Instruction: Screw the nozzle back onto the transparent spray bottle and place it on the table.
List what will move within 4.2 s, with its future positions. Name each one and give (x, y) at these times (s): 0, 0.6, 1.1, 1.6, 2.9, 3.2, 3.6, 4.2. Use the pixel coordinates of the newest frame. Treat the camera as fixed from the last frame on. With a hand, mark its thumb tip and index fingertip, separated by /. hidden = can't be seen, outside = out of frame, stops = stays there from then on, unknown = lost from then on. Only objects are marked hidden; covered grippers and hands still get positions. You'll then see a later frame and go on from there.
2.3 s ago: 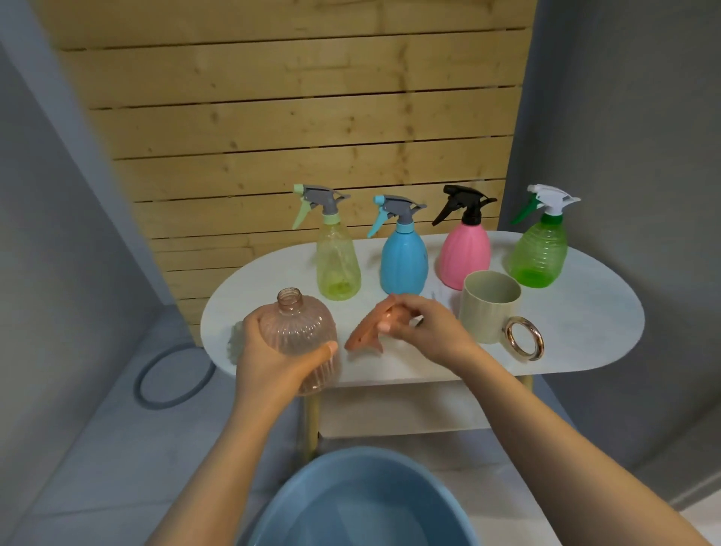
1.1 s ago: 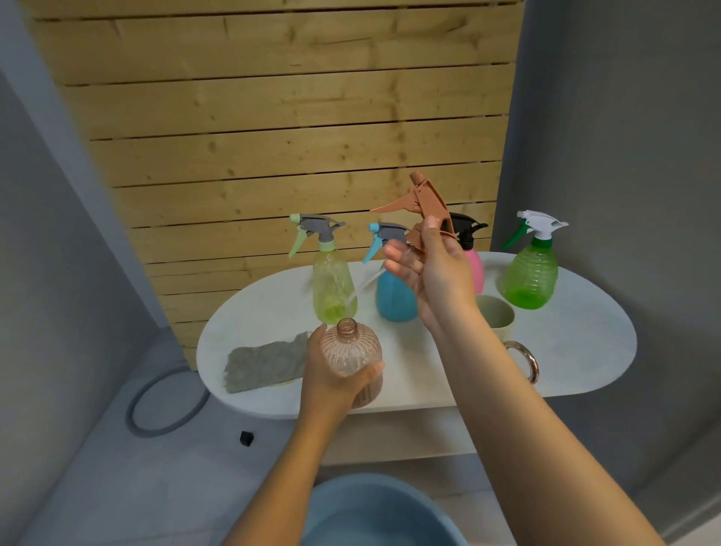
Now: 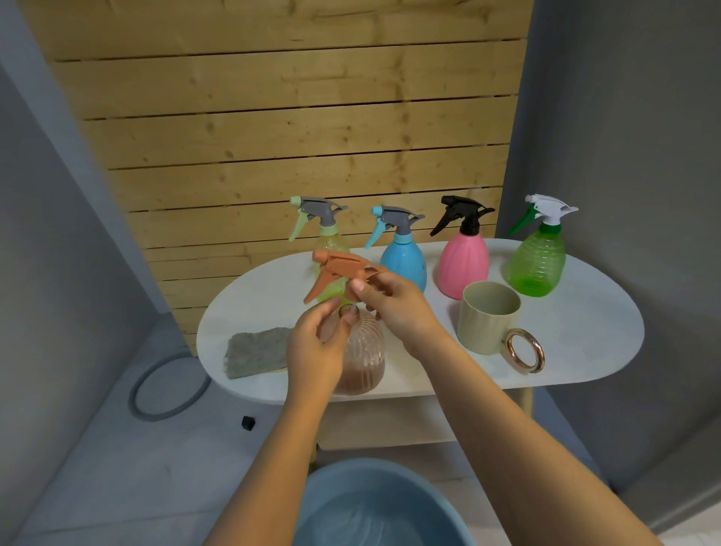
transparent pinkish ribbed bottle: (356, 352) (356, 356) (359, 356) (360, 355) (358, 355) (357, 356) (356, 355) (337, 338)
orange spray nozzle: (344, 270) (338, 292) (338, 288) (339, 290) (337, 290) (338, 291) (338, 291) (328, 268)
left hand: (351, 307)/(345, 293) (340, 315)/(341, 301) (343, 313)/(347, 299) (341, 312)/(344, 299) (334, 325)/(339, 304) (339, 331)/(336, 303) (342, 332)/(333, 302) (348, 348)/(319, 307)
right hand: (354, 279)/(352, 280) (342, 310)/(342, 301) (356, 310)/(343, 308) (345, 318)/(344, 303) (349, 311)/(344, 299) (345, 314)/(337, 305) (343, 316)/(340, 304) (348, 309)/(356, 310)

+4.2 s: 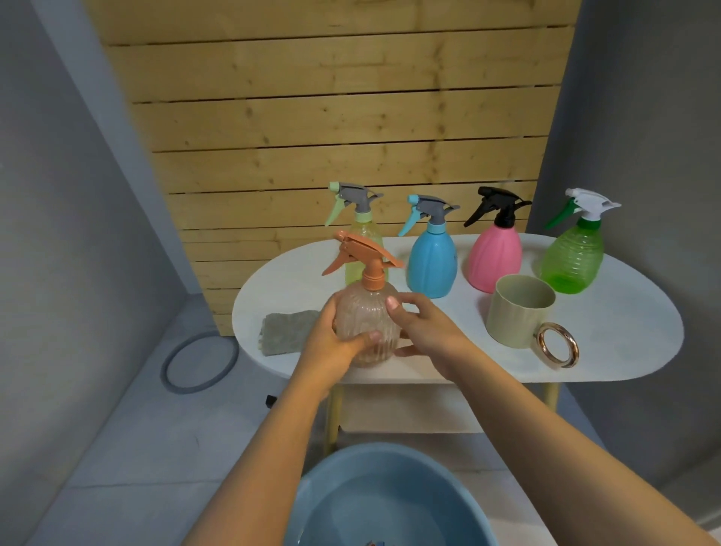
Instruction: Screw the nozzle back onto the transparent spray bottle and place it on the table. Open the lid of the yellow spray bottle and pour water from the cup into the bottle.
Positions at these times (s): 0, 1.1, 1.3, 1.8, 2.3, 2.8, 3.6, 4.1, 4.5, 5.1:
transparent pinkish ribbed bottle: (367, 322) (294, 271) stops
orange spray nozzle: (365, 252) (275, 222) stops
yellow translucent bottle: (363, 239) (363, 239) (363, 239) (362, 281) (452, 454) (453, 441) (469, 413) (512, 419) (512, 412) (496, 400)
gray and pale green spray nozzle: (354, 196) (354, 196) (354, 196) (334, 200) (332, 351) (337, 383) (353, 399) (283, 392) (287, 367) (390, 353)
left hand: (381, 330)/(353, 290) (302, 267)/(278, 259) (338, 262)/(323, 257) (331, 245)/(305, 228) (338, 335)/(343, 316) (330, 350)/(332, 333) (372, 365)/(363, 399) (291, 361)/(298, 389) (288, 349)/(296, 365) (392, 342)/(392, 341)
right hand: (383, 293)/(388, 295) (337, 264)/(343, 261) (350, 262)/(386, 243) (345, 281)/(372, 256) (449, 434)/(410, 434) (438, 471)/(419, 383) (461, 437)/(441, 362) (488, 440)/(485, 363) (474, 414)/(496, 357) (465, 397)/(487, 348)

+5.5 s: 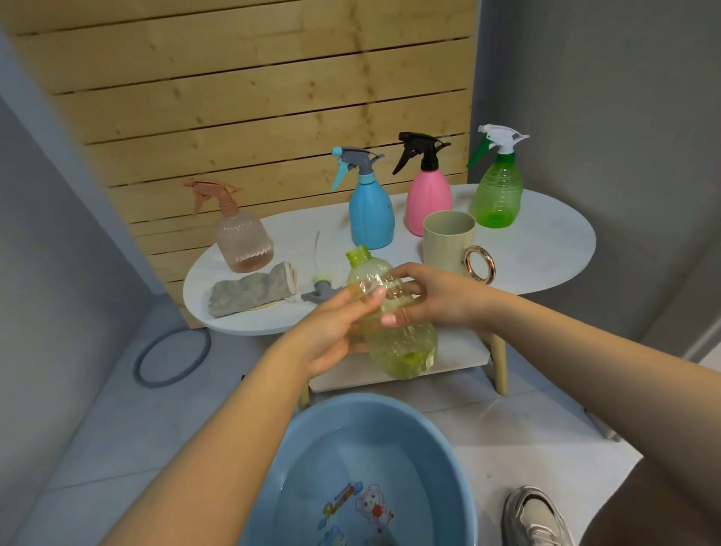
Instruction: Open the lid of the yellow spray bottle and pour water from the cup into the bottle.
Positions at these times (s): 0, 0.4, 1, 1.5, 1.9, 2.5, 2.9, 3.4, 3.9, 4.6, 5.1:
yellow translucent bottle: (391, 315) (359, 323) (350, 324) (305, 437) (315, 515) (321, 529) (316, 523) (333, 508) (333, 501) stops
beige mug with gold ring handle: (448, 241) (448, 241) (437, 251) (381, 363) (361, 455) (379, 487) (371, 498) (358, 442) (344, 425) stops
left hand: (388, 290)/(395, 287) (374, 291)/(361, 292) (370, 295)/(349, 290) (329, 408)/(301, 396) (340, 494)/(305, 481) (341, 507)/(307, 502) (341, 510)/(302, 500) (355, 498)/(323, 481) (358, 493)/(325, 474) stops
right hand: (377, 322)/(378, 280) (455, 242)/(480, 231) (445, 244)/(446, 262) (391, 360)/(419, 387) (369, 461)/(393, 482) (379, 500)/(383, 503) (380, 489)/(401, 507) (369, 444)/(391, 458) (361, 432)/(386, 450) (356, 431)/(387, 446) (351, 439)/(381, 452)

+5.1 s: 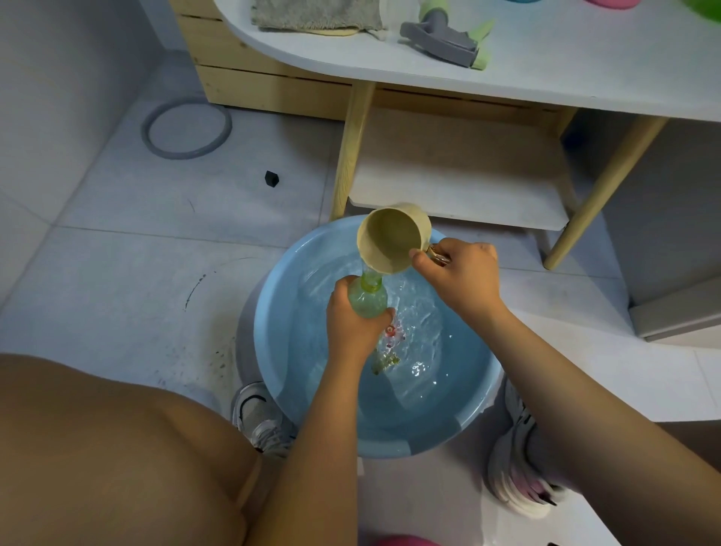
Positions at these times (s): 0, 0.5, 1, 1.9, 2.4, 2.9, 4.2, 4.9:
yellow translucent bottle: (368, 303) (369, 302) (368, 302) (367, 301) (367, 299) (368, 298) (369, 299) (349, 306)
beige mug with gold ring handle: (394, 238) (397, 231) (395, 228) (394, 222) (391, 221) (388, 221) (386, 218) (416, 299)
left hand: (395, 305)/(364, 279) (395, 305)/(364, 278) (395, 304)/(364, 278) (394, 303)/(363, 275) (395, 301)/(362, 272) (394, 299)/(361, 273) (396, 299)/(363, 272) (379, 304)/(342, 280)
right hand: (414, 249)/(445, 272) (418, 247)/(444, 266) (415, 244)/(447, 264) (413, 239)/(442, 258) (410, 240)/(441, 258) (408, 244)/(439, 255) (407, 247)/(438, 256) (426, 319)/(428, 326)

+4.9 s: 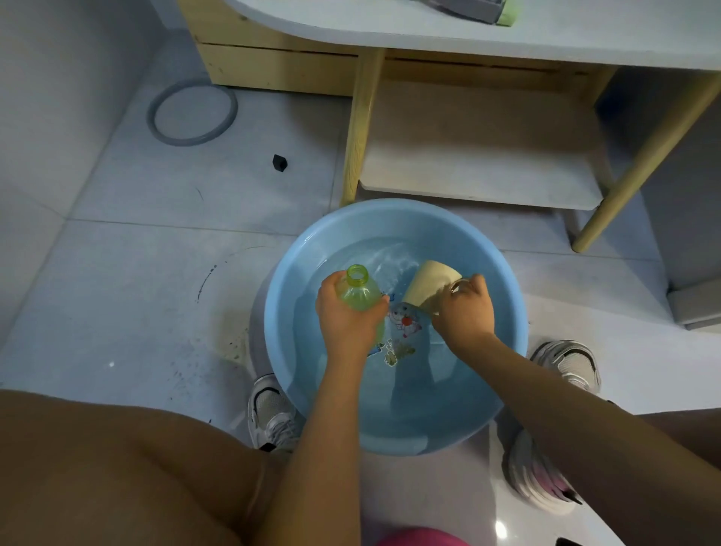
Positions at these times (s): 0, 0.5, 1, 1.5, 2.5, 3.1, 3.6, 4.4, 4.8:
yellow translucent bottle: (360, 298) (359, 299) (374, 299) (380, 296) stops
beige mug with gold ring handle: (431, 288) (425, 294) (421, 237) (407, 226) (401, 218) (401, 213) (400, 208) (397, 205) (393, 208)
left hand: (393, 296)/(352, 271) (388, 296)/(352, 274) (399, 298)/(370, 273) (409, 296)/(377, 271) (410, 295)/(375, 270) stops
right hand: (443, 310)/(445, 317) (440, 290)/(458, 311) (444, 247)/(478, 262) (430, 233)/(468, 256) (423, 236)/(465, 252) (424, 231)/(461, 248) (422, 230)/(459, 245) (420, 232)/(460, 242) (415, 238)/(455, 243)

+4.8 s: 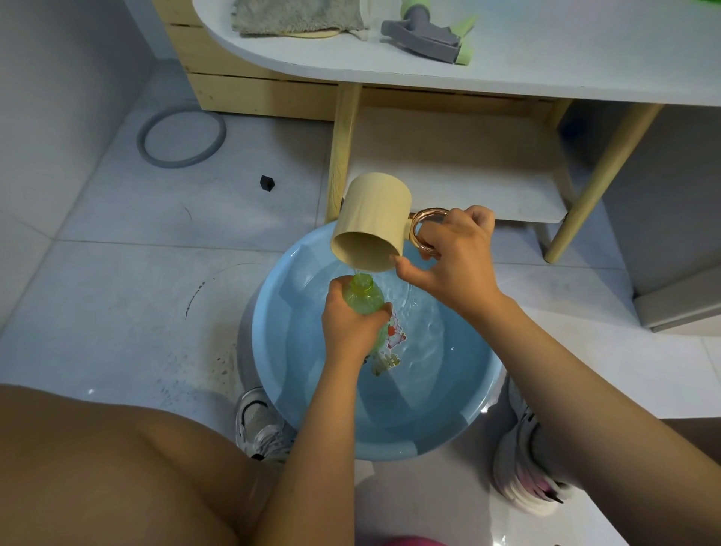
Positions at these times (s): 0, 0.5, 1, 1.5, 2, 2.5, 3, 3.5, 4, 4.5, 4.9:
yellow translucent bottle: (365, 303) (364, 302) (363, 302) (352, 308) (353, 309) (363, 305) (364, 304) (363, 303) (364, 303) (363, 300) (360, 268)
beige mug with gold ring handle: (372, 222) (370, 219) (384, 218) (424, 293) (410, 280) (382, 230) (371, 225) (370, 219) (368, 217) (402, 226) (430, 246)
left hand: (392, 299)/(358, 276) (393, 297)/(358, 274) (389, 299)/(358, 276) (376, 306)/(346, 282) (377, 308)/(350, 286) (388, 303)/(360, 280) (389, 301)/(358, 279) (387, 300)/(358, 278) (387, 300)/(359, 276) (386, 296)/(360, 272) (388, 265)/(367, 218)
right hand: (393, 249)/(430, 252) (397, 247)/(432, 249) (405, 244)/(438, 256) (432, 319)/(438, 325) (424, 277)/(444, 303) (399, 246)/(444, 260) (392, 253)/(431, 256) (394, 249)/(432, 252) (396, 248)/(433, 250) (411, 239)/(455, 259) (452, 205)/(492, 239)

